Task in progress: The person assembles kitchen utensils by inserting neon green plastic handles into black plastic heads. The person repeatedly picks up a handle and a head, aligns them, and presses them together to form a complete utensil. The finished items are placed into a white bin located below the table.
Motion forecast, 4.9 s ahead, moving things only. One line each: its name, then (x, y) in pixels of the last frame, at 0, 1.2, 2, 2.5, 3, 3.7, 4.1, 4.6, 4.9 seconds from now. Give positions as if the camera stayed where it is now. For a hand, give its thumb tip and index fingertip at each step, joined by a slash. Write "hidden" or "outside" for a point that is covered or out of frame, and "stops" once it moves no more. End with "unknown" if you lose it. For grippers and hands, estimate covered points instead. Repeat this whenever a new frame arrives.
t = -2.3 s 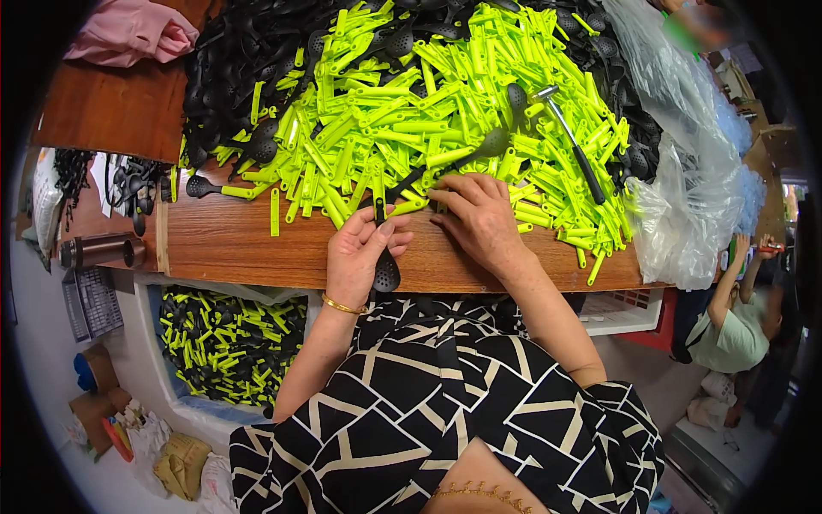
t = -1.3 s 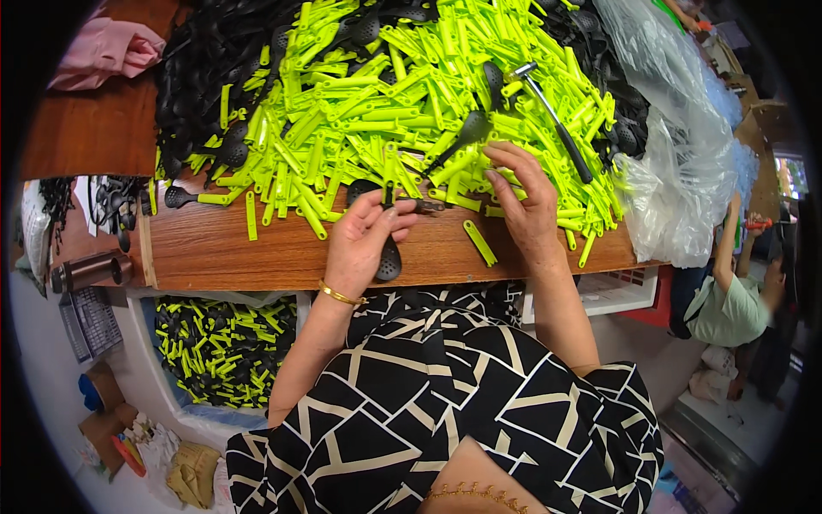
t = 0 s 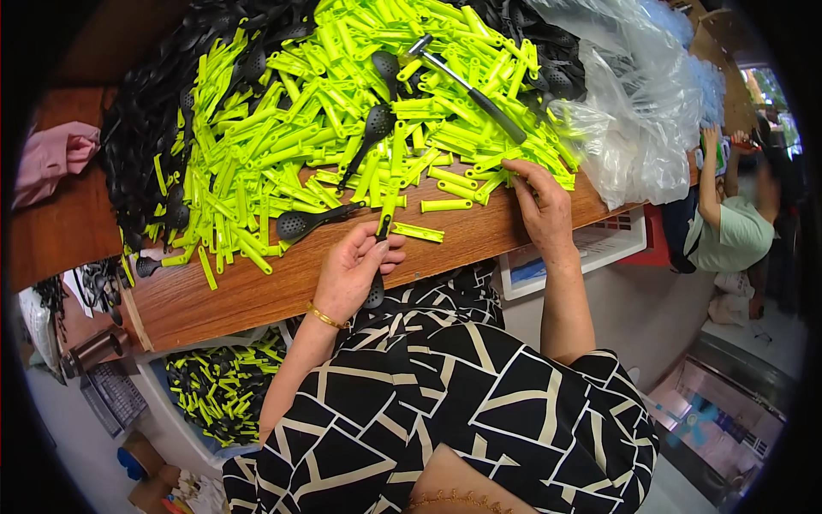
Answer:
black slotted spoon with green handle: (381, 240) (352, 227) (380, 242) (363, 235) (326, 238) (323, 228) (312, 231) stops
neon green handle piece: hidden hidden hidden hidden hidden hidden hidden (338, 41) (337, 59)
left hand: (385, 241)/(392, 228) (355, 226)/(361, 209) (386, 237)/(394, 214) (366, 236)/(372, 217) (327, 238)/(333, 224) (325, 228)/(334, 211) (313, 233)/(321, 215) stops
right hand: (516, 181)/(510, 164) (507, 176)/(502, 161) (396, 210)/(397, 167) (403, 188)/(406, 155) (395, 134)/(388, 110) (363, 73)/(361, 62) (363, 89)/(363, 80) (357, 52)/(350, 32) (349, 70)/(344, 48)

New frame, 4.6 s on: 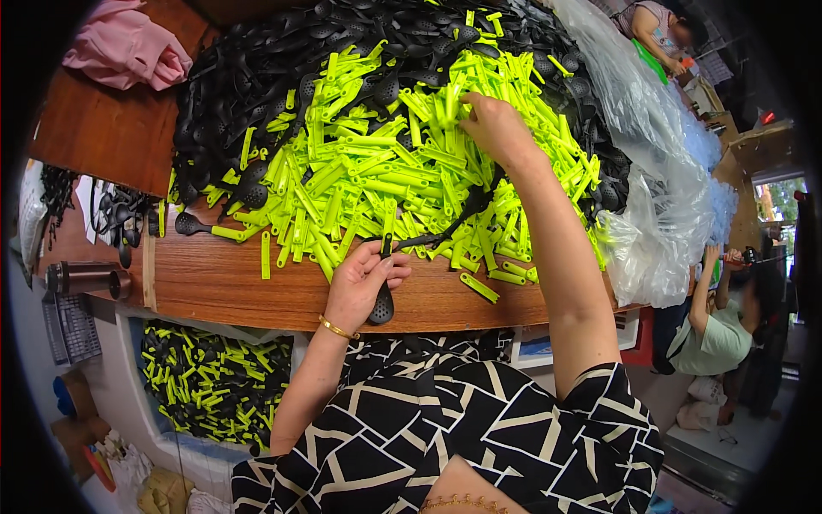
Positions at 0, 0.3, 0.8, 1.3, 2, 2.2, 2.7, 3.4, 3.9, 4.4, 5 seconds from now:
black slotted spoon with green handle: (385, 258) (385, 260) (394, 260) (395, 274) (323, 345) (319, 338) (303, 334) (296, 333) (299, 328) (296, 324) hidden
small hammer with black grip: (548, 187) (548, 187) (548, 187) (548, 187) (545, 184) (553, 177) (424, 254) (338, 304) (324, 320) (321, 316) (546, 166)
neon green handle piece: (455, 103) (460, 122) (416, 222) (404, 262) (320, 314) (313, 311) (292, 305) (289, 304) (294, 298) (295, 294) hidden
left hand: (390, 259)/(395, 245) (389, 262)/(396, 247) (397, 259)/(402, 240) (400, 277)/(405, 258) (324, 333)/(332, 330) (319, 334)/(328, 330) (307, 330)/(322, 340) (297, 328)/(319, 334) (296, 328)/(304, 329) (295, 326)/(304, 327) (229, 394)/(236, 396)
right hand: (468, 120)/(467, 99) (470, 137)/(466, 115) (420, 236)/(407, 206) (420, 260)/(407, 252) (547, 195)/(560, 176) (565, 191)/(572, 182) (466, 272)/(454, 251) (385, 302)/(361, 288) (376, 315)/(348, 307) (367, 306)/(340, 295) (544, 182)/(553, 152)

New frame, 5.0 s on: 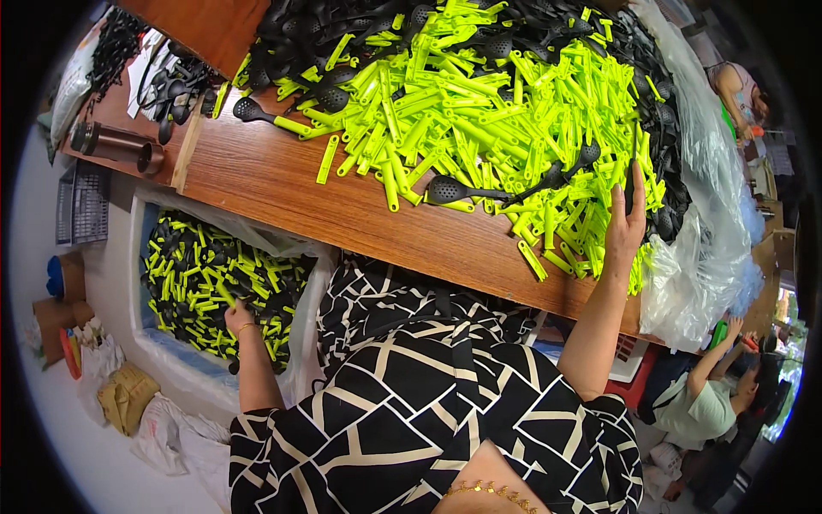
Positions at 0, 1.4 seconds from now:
neon green handle piece: (532, 261) (453, 209)
left hand: (232, 299)/(238, 304) (369, 183)/(371, 172)
right hand: (622, 186)/(638, 162) (486, 198)/(483, 185)

